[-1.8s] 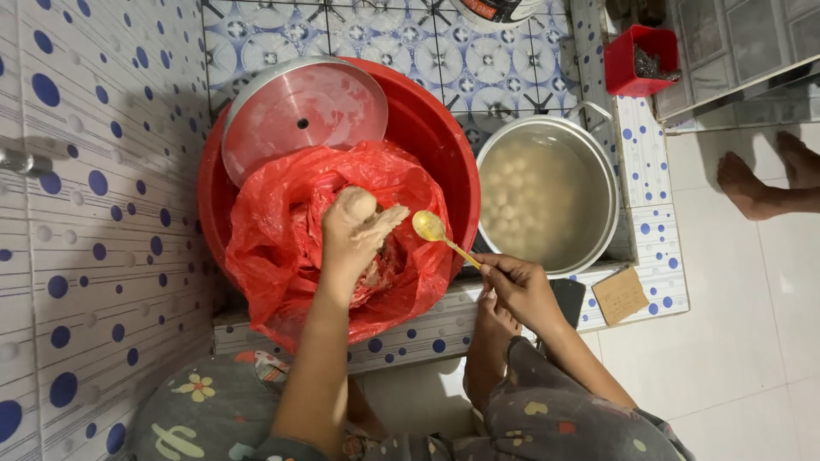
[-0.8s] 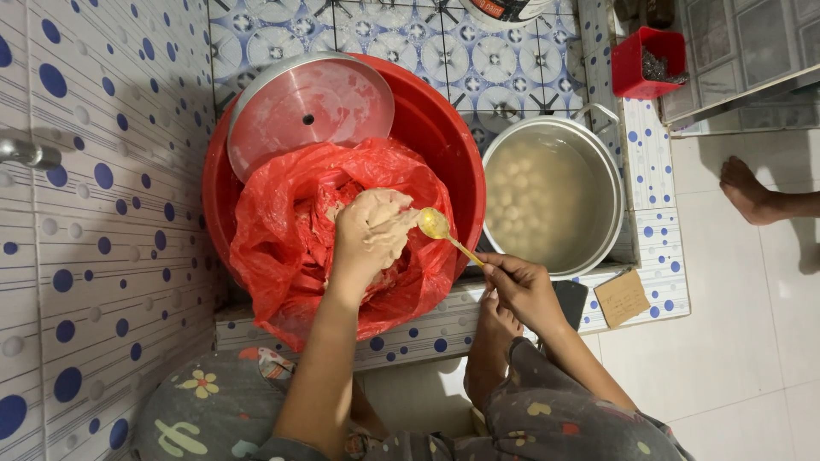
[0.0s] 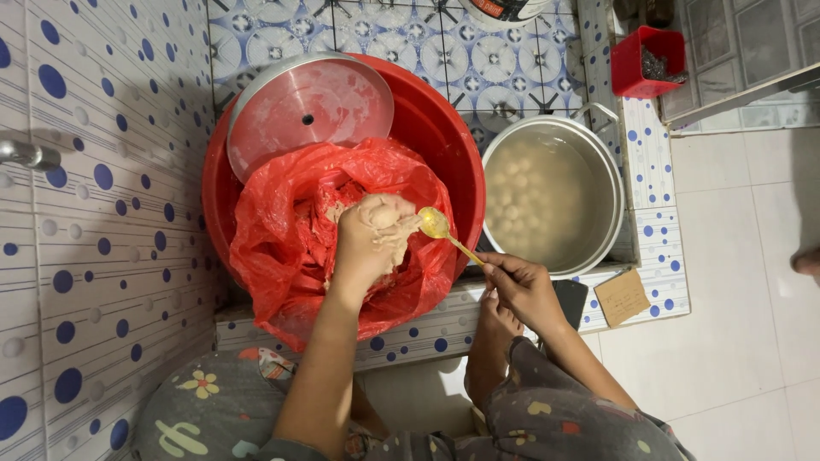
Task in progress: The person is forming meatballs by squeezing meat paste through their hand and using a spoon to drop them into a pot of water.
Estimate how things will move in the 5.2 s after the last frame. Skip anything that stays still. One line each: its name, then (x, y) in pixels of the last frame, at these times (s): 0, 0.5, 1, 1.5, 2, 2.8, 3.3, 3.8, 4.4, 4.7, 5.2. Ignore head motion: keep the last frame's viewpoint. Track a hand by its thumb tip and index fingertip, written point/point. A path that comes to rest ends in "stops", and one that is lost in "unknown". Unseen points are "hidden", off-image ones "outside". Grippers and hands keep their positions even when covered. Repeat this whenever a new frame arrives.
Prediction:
gold spoon: (451, 238) (462, 222) (433, 217) (442, 243) (535, 194) (429, 256) (438, 254) (445, 246) stops
handful of meat paste: (386, 220) (384, 222) (402, 244) (389, 234) (382, 229) (384, 218) (373, 216) (372, 212) (383, 220) stops
pale meatball: hidden hidden (397, 224) (425, 230) hidden hidden hidden hidden hidden hidden hidden
left hand: (415, 213)/(403, 214) (413, 212)/(404, 204) (428, 210)/(408, 242) (400, 235)/(396, 236) (398, 229)/(387, 236) (411, 205)/(403, 208) (394, 200)/(380, 219) (401, 198)/(386, 195) (391, 191)/(389, 209) (417, 223)/(407, 219) (419, 218)/(407, 210)
right hand: (490, 268)/(481, 257) (498, 258)/(490, 243) (477, 258)/(462, 242) (488, 266)/(476, 258) (544, 229)/(543, 216) (471, 276)/(459, 269) (477, 279)/(466, 270) (484, 276)/(472, 268) stops

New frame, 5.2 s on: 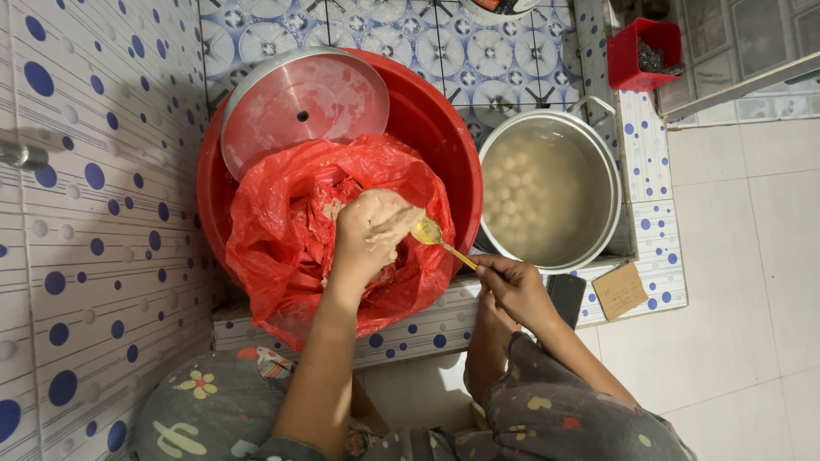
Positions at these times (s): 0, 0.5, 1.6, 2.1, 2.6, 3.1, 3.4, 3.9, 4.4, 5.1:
gold spoon: (442, 243) (444, 241) (431, 245) (513, 197) (430, 265) (433, 271) (434, 258) (442, 247) (445, 244) (451, 239)
handful of meat paste: (384, 218) (382, 219) (385, 232) (379, 225) (389, 222) (363, 216) (359, 214) (339, 212) (314, 213) (381, 221)
pale meatball: (382, 212) (383, 209) (413, 230) hidden hidden hidden hidden hidden hidden hidden
left hand: (415, 217)/(404, 209) (404, 213)/(398, 196) (398, 236)/(395, 228) (392, 227)/(386, 228) (420, 218)/(404, 206) (381, 193)/(373, 197) (395, 212)/(379, 207) (364, 199)/(354, 186) (326, 196)/(328, 188) (398, 212)/(400, 223)
right hand: (483, 272)/(472, 264) (486, 271)/(474, 261) (476, 268)/(463, 259) (525, 230)/(523, 218) (467, 281)/(454, 274) (481, 290)/(465, 283) (475, 281)/(462, 270) (484, 276)/(471, 267) (486, 272)/(474, 264) (491, 268)/(479, 257)

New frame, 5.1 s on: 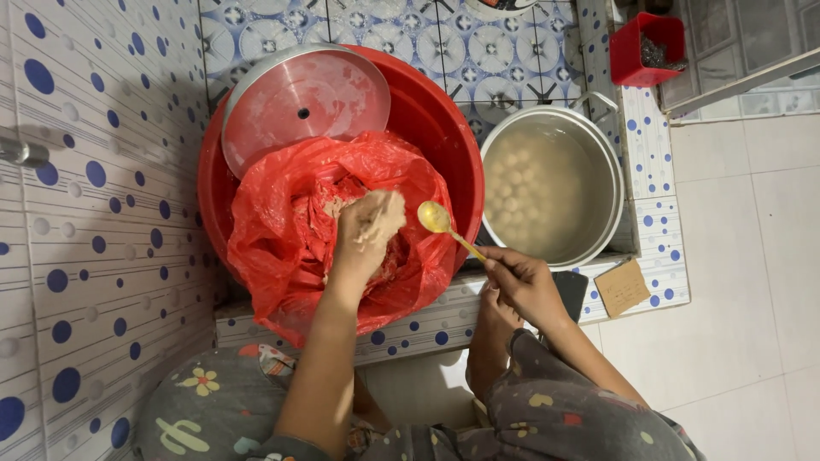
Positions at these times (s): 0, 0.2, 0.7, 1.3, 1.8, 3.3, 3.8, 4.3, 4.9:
gold spoon: (452, 233) (471, 212) (430, 212) (510, 218) (566, 192) (415, 241) (461, 212) stops
handful of meat paste: (382, 215) (388, 214) (399, 233) (378, 217) (382, 213) (378, 219) (369, 213) (387, 218) (387, 222)
pale meatball: hidden hidden (392, 216) (495, 196) hidden hidden hidden hidden hidden
left hand: (399, 206)/(401, 217) (421, 225)/(405, 196) (424, 223)/(410, 225) (392, 220)/(385, 221) (394, 214)/(386, 220) (357, 193)/(379, 204) (399, 204)/(386, 208) (411, 205)/(404, 194) (382, 200)/(384, 234)
right hand: (492, 263)/(480, 251) (504, 251)/(496, 237) (474, 252)/(458, 232) (536, 251)/(530, 239) (576, 231)/(575, 214) (453, 263)/(436, 244) (496, 250)/(485, 236) stops

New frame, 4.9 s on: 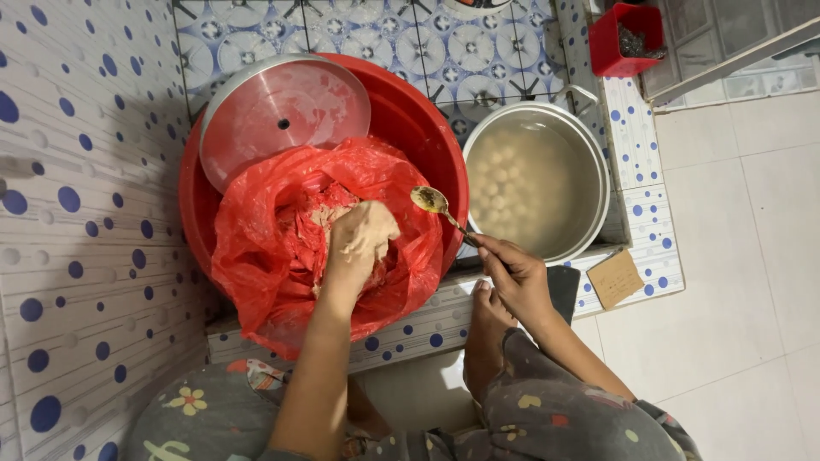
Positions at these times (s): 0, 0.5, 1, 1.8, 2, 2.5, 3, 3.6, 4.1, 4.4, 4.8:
gold spoon: (447, 215) (447, 214) (436, 215) (443, 237) (518, 208) (555, 190) (562, 207) (561, 203) (556, 198) (558, 196) (550, 194)
red plastic bag: (325, 245) (325, 245) (325, 245) (325, 245) (325, 245) (325, 245) (325, 245) (330, 235) (336, 222) (340, 206) (326, 228)
handful of meat paste: (372, 227) (374, 232) (387, 235) (377, 234) (369, 229) (353, 220) (335, 222) (314, 230) (314, 199) (278, 203) (268, 191)
pale meatball: hidden (370, 224) (380, 224) (423, 223) (501, 188) hidden hidden hidden hidden hidden hidden
left hand: (365, 206)/(370, 239) (403, 230)/(376, 242) (414, 238)/(398, 214) (387, 241)/(387, 239) (383, 230)/(375, 232) (365, 213)/(361, 222) (344, 240)/(340, 236) (328, 226)/(323, 229) (342, 196)/(338, 179) (305, 192)/(306, 183) (287, 181)/(285, 185)
right hand: (480, 251)/(471, 237) (480, 250)/(471, 237) (478, 251)/(466, 236) (484, 260)/(473, 253) (539, 234)/(533, 246) (570, 216)/(567, 206) (576, 229)/(572, 224) (577, 231)/(572, 224) (573, 227)/(567, 224) stops

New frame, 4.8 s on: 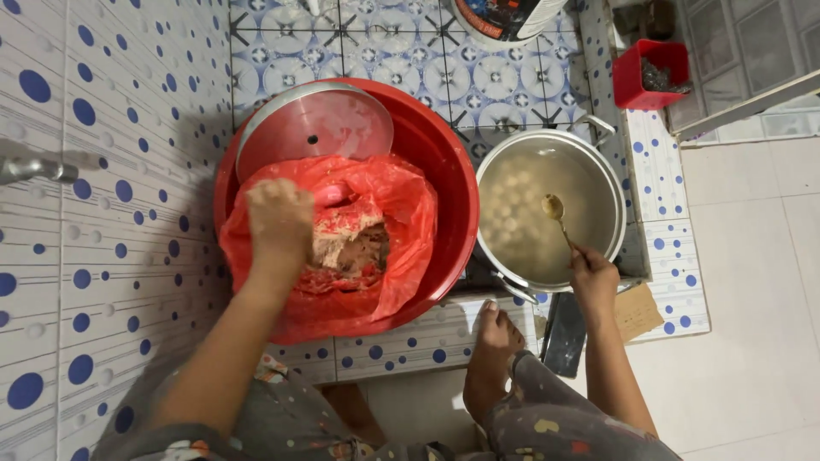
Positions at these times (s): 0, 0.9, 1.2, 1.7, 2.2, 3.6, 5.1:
gold spoon: (561, 223) (565, 225) (567, 224) (570, 226) (561, 230) (560, 235) (475, 237)
handful of meat paste: (282, 205) (329, 208) (335, 216) (341, 206) (348, 202) (338, 208) (293, 233)
left hand: (300, 197)/(298, 200) (331, 215)/(334, 202) (342, 229)/(331, 219) (352, 214)/(341, 192) (359, 211)/(360, 196) (338, 220)/(324, 193) (297, 238)/(292, 187)
right hand: (580, 254)/(575, 248) (584, 258)/(582, 252) (586, 257)/(584, 249) (587, 259)/(584, 252) (581, 264)/(579, 257) (582, 266)/(579, 258) (510, 272)/(504, 260)

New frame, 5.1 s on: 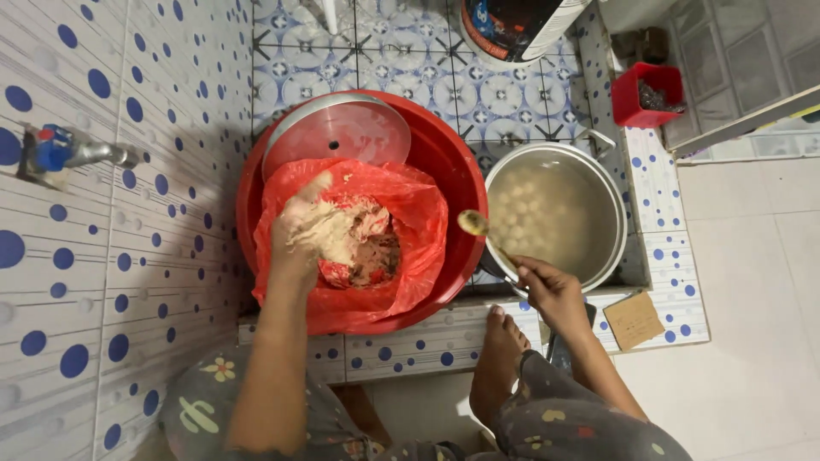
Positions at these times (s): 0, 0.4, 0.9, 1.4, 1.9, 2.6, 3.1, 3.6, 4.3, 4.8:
gold spoon: (489, 237) (449, 252) (440, 284) (439, 264) (438, 264) (445, 254) (433, 210) (400, 219) (524, 209) (518, 198)
handful of meat paste: (320, 228) (345, 229) (347, 221) (352, 223) (358, 230) (361, 231) (369, 228) (382, 244) (378, 229) (377, 226)
pale meatball: hidden hidden hidden hidden (352, 220) (357, 224) (366, 220) (374, 221) (512, 196) hidden
left hand: (325, 232)/(321, 185) (378, 223)/(360, 223) (364, 209)/(359, 198) (356, 209)/(361, 213) (353, 211)/(356, 209) (383, 233)/(373, 230) (398, 235)/(388, 212) (400, 224)/(390, 225) (390, 231)/(386, 233) (397, 216)/(378, 229)
right hand: (523, 270)/(517, 259) (486, 281)/(474, 267) (482, 301)/(464, 292) (480, 289)/(467, 276) (480, 290)/(469, 279) (485, 285)/(475, 272) (474, 245)/(463, 228) (452, 254)/(433, 239) (545, 241)/(542, 232) (533, 232)/(529, 221)

